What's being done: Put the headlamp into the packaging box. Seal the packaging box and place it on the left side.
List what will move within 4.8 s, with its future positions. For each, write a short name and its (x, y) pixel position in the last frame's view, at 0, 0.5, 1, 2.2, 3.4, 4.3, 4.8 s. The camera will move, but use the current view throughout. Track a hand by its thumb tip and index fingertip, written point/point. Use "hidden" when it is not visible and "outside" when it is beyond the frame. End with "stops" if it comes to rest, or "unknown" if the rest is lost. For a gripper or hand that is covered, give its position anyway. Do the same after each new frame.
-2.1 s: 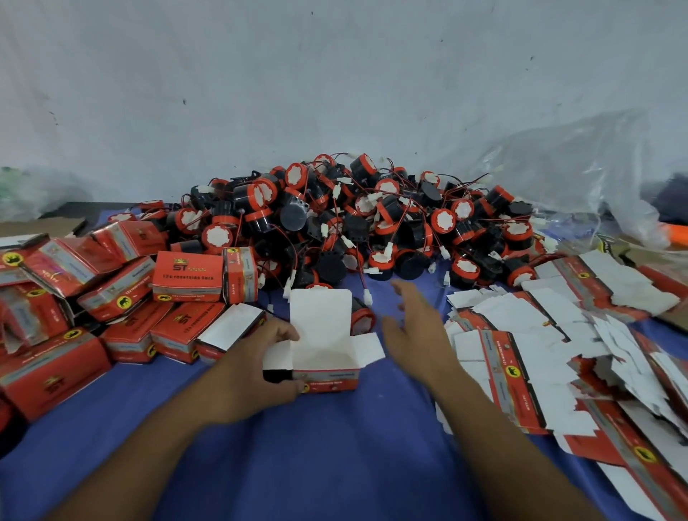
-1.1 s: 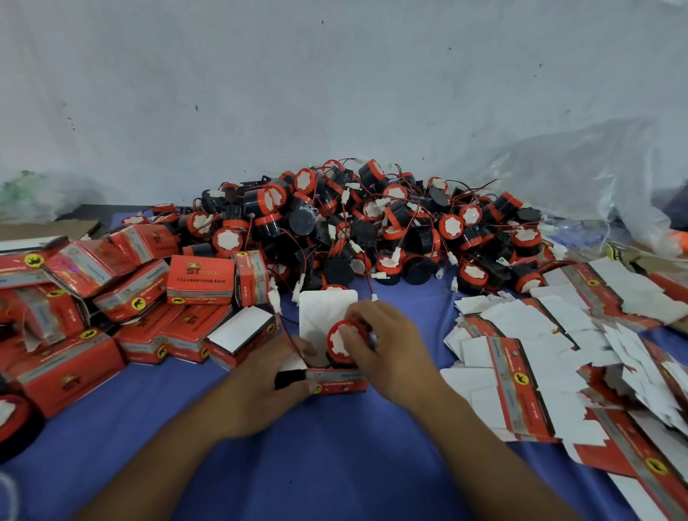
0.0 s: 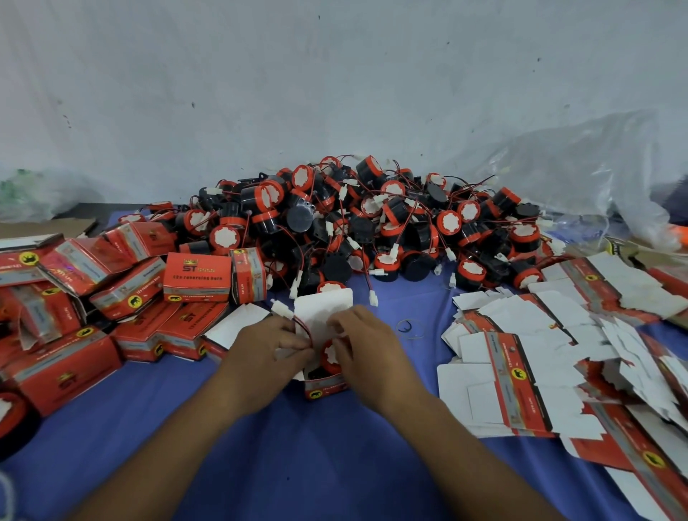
red packaging box: (325, 378) (325, 384) (322, 378) (321, 362) (327, 360) (328, 353) (324, 360)
left hand: (309, 349)/(315, 352) (319, 358)/(331, 358) (316, 350)/(324, 341) (308, 343)/(319, 333) (322, 344)/(325, 350) (318, 358)/(321, 323) (311, 346)/(323, 325)
right hand: (336, 333)/(331, 327) (324, 334)/(309, 333) (324, 342)/(317, 342) (322, 352)/(319, 364) (336, 335)/(331, 343) (330, 350)/(326, 324) (330, 343)/(319, 328)

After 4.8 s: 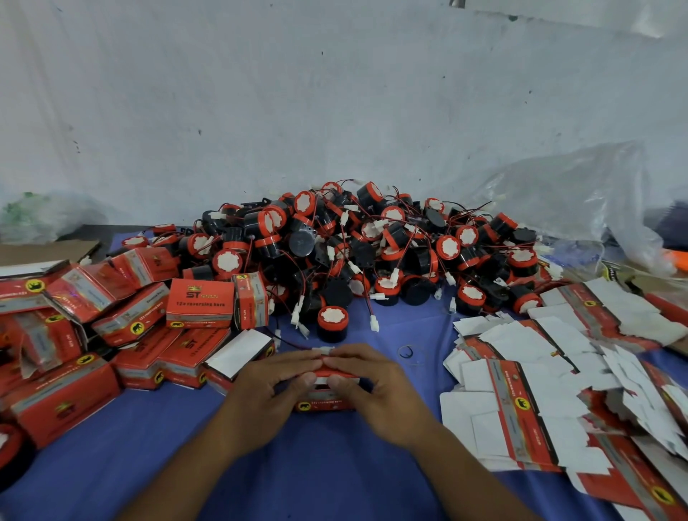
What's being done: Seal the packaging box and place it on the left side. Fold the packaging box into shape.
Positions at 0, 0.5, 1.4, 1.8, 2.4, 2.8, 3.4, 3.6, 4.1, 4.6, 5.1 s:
red packaging box: (326, 389) (325, 382) (179, 279) (215, 304) stops
red packaging box: (519, 413) (519, 413) (498, 410) (488, 374) (347, 349) (346, 356) (347, 369) (351, 368) (352, 371) (361, 356) (365, 358)
left hand: (313, 374)/(325, 352) (318, 403)/(325, 350) (197, 310)/(175, 275) unknown
right hand: (332, 371)/(321, 355) (327, 403)/(318, 351) (462, 357)/(487, 349) (460, 334)/(477, 334) (334, 364)/(369, 325) (344, 379)/(343, 337) (363, 346)/(363, 330) (358, 345)/(361, 332) (349, 372)/(361, 328) (353, 370)/(380, 307) (378, 339)/(369, 320)

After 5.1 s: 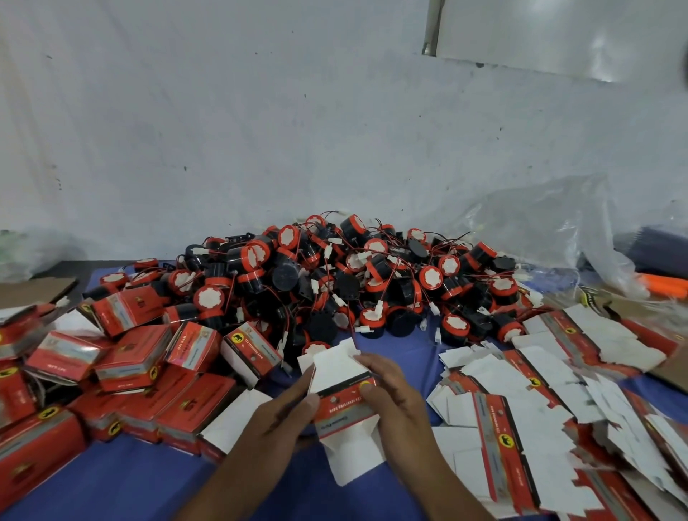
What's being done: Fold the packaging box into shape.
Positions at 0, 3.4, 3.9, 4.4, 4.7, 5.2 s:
red packaging box: (344, 404) (331, 416) (328, 414) (337, 417) (331, 429) (338, 429)
right hand: (361, 378)/(351, 358) (328, 396)/(336, 346) (328, 394)/(336, 344) (329, 441)/(329, 360) (342, 455)/(352, 416) (350, 404)/(396, 434)

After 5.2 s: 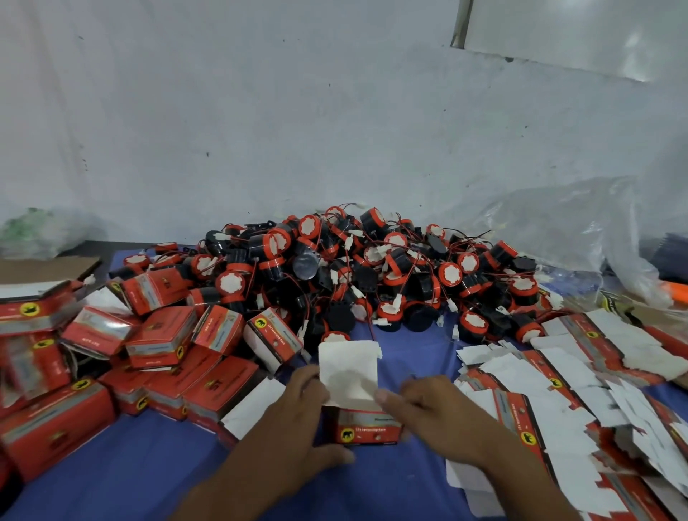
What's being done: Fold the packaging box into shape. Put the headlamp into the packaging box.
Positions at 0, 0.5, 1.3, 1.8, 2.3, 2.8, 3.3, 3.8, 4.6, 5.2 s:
red packaging box: (361, 417) (351, 426) (360, 428) (358, 434) (350, 432) (360, 434) (366, 436) (361, 442) (365, 441) (369, 428)
red and black headlamp: (335, 339) (335, 339) (380, 308) (375, 389) (362, 411) (363, 414) (371, 418) (363, 427) hidden hidden
left hand: (359, 451)/(337, 388) (348, 444)/(326, 401) (345, 453)/(330, 403) (345, 452)/(333, 388) (336, 428)/(338, 410) (371, 457)/(349, 394) (356, 436)/(353, 411) (352, 416)/(346, 430) (333, 415)/(337, 388) (350, 417)/(350, 394)
right hand: (376, 393)/(418, 425) (390, 362)/(394, 385) (387, 312)/(384, 290) (393, 412)/(369, 366) (348, 433)/(349, 391) (351, 424)/(371, 406) (365, 385)/(374, 398) (364, 396)/(369, 400) (363, 418)/(345, 398) (358, 405)/(349, 403)

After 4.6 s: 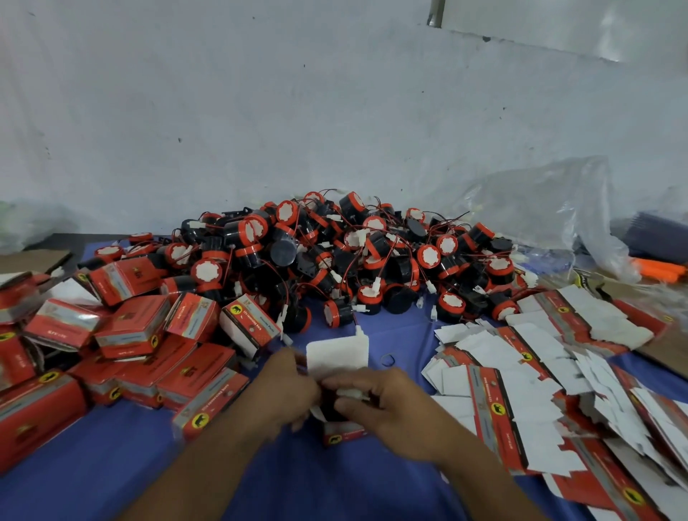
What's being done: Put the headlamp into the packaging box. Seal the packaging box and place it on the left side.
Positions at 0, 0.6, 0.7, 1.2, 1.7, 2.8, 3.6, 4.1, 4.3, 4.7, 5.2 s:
red packaging box: (341, 419) (344, 406) (344, 407) (346, 404) (341, 399) (334, 401) (336, 405) (335, 402) (337, 407) (340, 404) (334, 401)
left hand: (311, 396)/(315, 369) (327, 397)/(325, 374) (327, 403)/(330, 371) (326, 410)/(334, 364) (338, 398)/(348, 375) (326, 393)/(331, 366) (329, 391)/(328, 373) (320, 407)/(329, 375) (330, 405)/(331, 373) (325, 412)/(334, 377) (316, 413)/(332, 375)
right hand: (337, 396)/(320, 378) (334, 384)/(325, 384) (342, 395)/(328, 393) (326, 396)/(327, 403) (342, 377)/(332, 378) (335, 375)/(335, 339) (346, 375)/(364, 355) (337, 398)/(331, 368) (340, 392)/(333, 371) (339, 402)/(324, 376) (335, 409)/(325, 363)

